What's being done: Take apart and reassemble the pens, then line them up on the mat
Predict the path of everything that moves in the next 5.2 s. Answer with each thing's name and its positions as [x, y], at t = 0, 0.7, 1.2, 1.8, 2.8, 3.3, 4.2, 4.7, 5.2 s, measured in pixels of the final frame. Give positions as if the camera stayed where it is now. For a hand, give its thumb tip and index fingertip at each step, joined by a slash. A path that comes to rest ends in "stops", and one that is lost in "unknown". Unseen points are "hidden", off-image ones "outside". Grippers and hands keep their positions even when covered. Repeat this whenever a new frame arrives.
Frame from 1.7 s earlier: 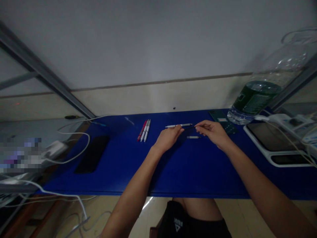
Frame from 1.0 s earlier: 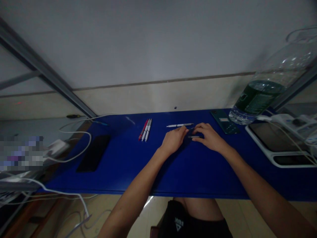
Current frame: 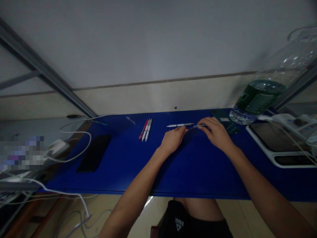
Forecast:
white click pen: [187, 130] [190, 133] [190, 132] [192, 133] [191, 134] [190, 134] [190, 132] [192, 136] [195, 132]
gray pen grip section: [199, 126] [196, 132] [196, 129] hidden hidden hidden hidden hidden hidden
left hand: [187, 132]/[186, 132] [194, 136]/[189, 137] [193, 136]/[194, 131] [192, 136]/[191, 136] [192, 135]/[188, 136] [196, 139]/[191, 136] [192, 135]/[188, 137] [194, 139]/[192, 138] [194, 136]/[192, 133]
right hand: [200, 127]/[196, 127] [192, 133]/[189, 132] [193, 131]/[191, 129] [193, 130]/[197, 137] [193, 131]/[196, 139] [192, 132]/[199, 138] [192, 131]/[194, 137] [192, 131]/[199, 139] [198, 124]/[203, 135]

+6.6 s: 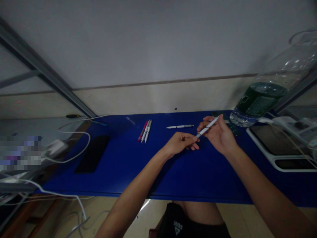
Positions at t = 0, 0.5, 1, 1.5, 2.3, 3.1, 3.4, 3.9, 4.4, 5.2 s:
left hand: [199, 139]/[201, 142] [198, 139]/[198, 143] [196, 135]/[196, 142] [178, 123]/[181, 130] [182, 134]/[180, 134] stops
right hand: [221, 114]/[206, 120] [222, 114]/[209, 127] [222, 115]/[210, 128] [228, 115]/[221, 125] [231, 114]/[221, 126] [228, 116]/[221, 126] [228, 117]/[220, 126] [227, 117]/[220, 125] [228, 116]/[219, 125] [229, 116]/[220, 125]

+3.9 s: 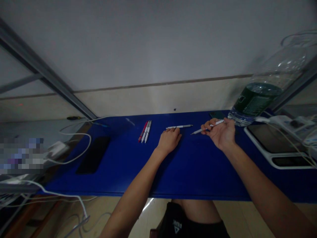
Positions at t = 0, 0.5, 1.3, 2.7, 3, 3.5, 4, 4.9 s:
white click pen: [209, 127] [209, 127] [211, 126] [204, 126] [197, 131] [197, 130] [161, 122] [155, 129]
left hand: [181, 135]/[179, 134] [181, 135]/[179, 134] [181, 135]/[179, 134] [184, 133]/[182, 136] [191, 132]/[189, 139] [191, 139]/[189, 138] [161, 128]/[159, 128] [157, 136]/[150, 131]
right hand: [225, 117]/[218, 124] [225, 116]/[217, 124] [227, 115]/[218, 124] [200, 130]/[202, 117] [189, 144]/[189, 121] [187, 146]/[181, 128] [190, 137]/[191, 118] [190, 136]/[186, 125]

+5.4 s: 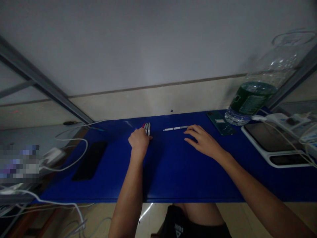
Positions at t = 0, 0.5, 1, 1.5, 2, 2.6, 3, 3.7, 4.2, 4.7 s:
white click pen: [176, 128] [176, 128] [176, 128] [182, 135] [186, 135] [185, 138] [184, 136] [186, 138] stops
left hand: [151, 138]/[144, 134] [150, 138]/[142, 134] [158, 128]/[152, 127] [180, 136]/[180, 134] [184, 137]/[183, 135] [185, 140]/[181, 141] [184, 138]/[180, 142] [189, 140]/[183, 138] [187, 140]/[183, 139] [189, 141]/[185, 139]
right hand: [187, 139]/[183, 134] [186, 140]/[185, 139] [186, 140]/[184, 140] [188, 138]/[184, 133] [190, 138]/[188, 139] [193, 140]/[187, 139] [189, 139]/[184, 136] [188, 135]/[191, 140] [188, 135]/[187, 137] [189, 133]/[190, 139]

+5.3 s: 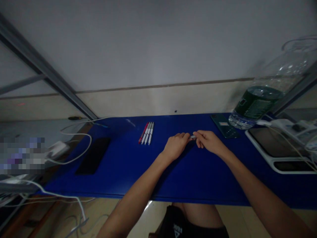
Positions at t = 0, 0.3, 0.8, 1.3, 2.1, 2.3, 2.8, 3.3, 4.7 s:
white click pen: [192, 138] [191, 137] [190, 136] [184, 133] [188, 137] [187, 136] [182, 132] [180, 130] [180, 129]
thin dark pen refill: hidden hidden hidden [189, 130] [190, 136] [190, 137] [190, 131] [191, 130] [192, 129]
left hand: [192, 140]/[188, 139] [191, 140]/[187, 138] [192, 139]/[184, 140] [188, 133]/[179, 139] [193, 140]/[184, 142] [192, 141]/[184, 141] [183, 134]/[182, 133] stops
right hand: [193, 134]/[194, 141] [193, 138]/[193, 137] [195, 132]/[196, 136] [200, 127]/[198, 129] [192, 134]/[194, 143] [191, 136]/[194, 143] [196, 132]/[196, 131] [199, 129]/[199, 131] [200, 129]/[199, 131]

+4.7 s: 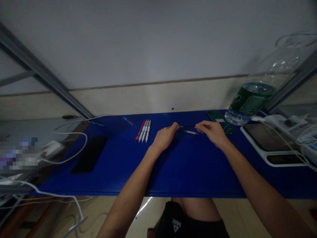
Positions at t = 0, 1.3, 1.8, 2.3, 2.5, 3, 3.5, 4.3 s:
white click pen: [177, 126] [177, 127] [177, 127] [178, 127] [178, 127] [180, 128] [187, 132] [182, 129]
left hand: [179, 129]/[177, 130] [179, 130]/[178, 130] [179, 129]/[178, 130] [179, 130]/[178, 131] [179, 130]/[178, 131] [181, 131]/[179, 131] [187, 135]/[185, 136] [183, 131]/[180, 133]
right hand: [196, 125]/[196, 128] [196, 125]/[196, 129] [195, 127]/[195, 127] [195, 128]/[196, 125] [195, 127]/[195, 125] [196, 124]/[197, 132] [190, 130]/[190, 136] [192, 132]/[190, 132]

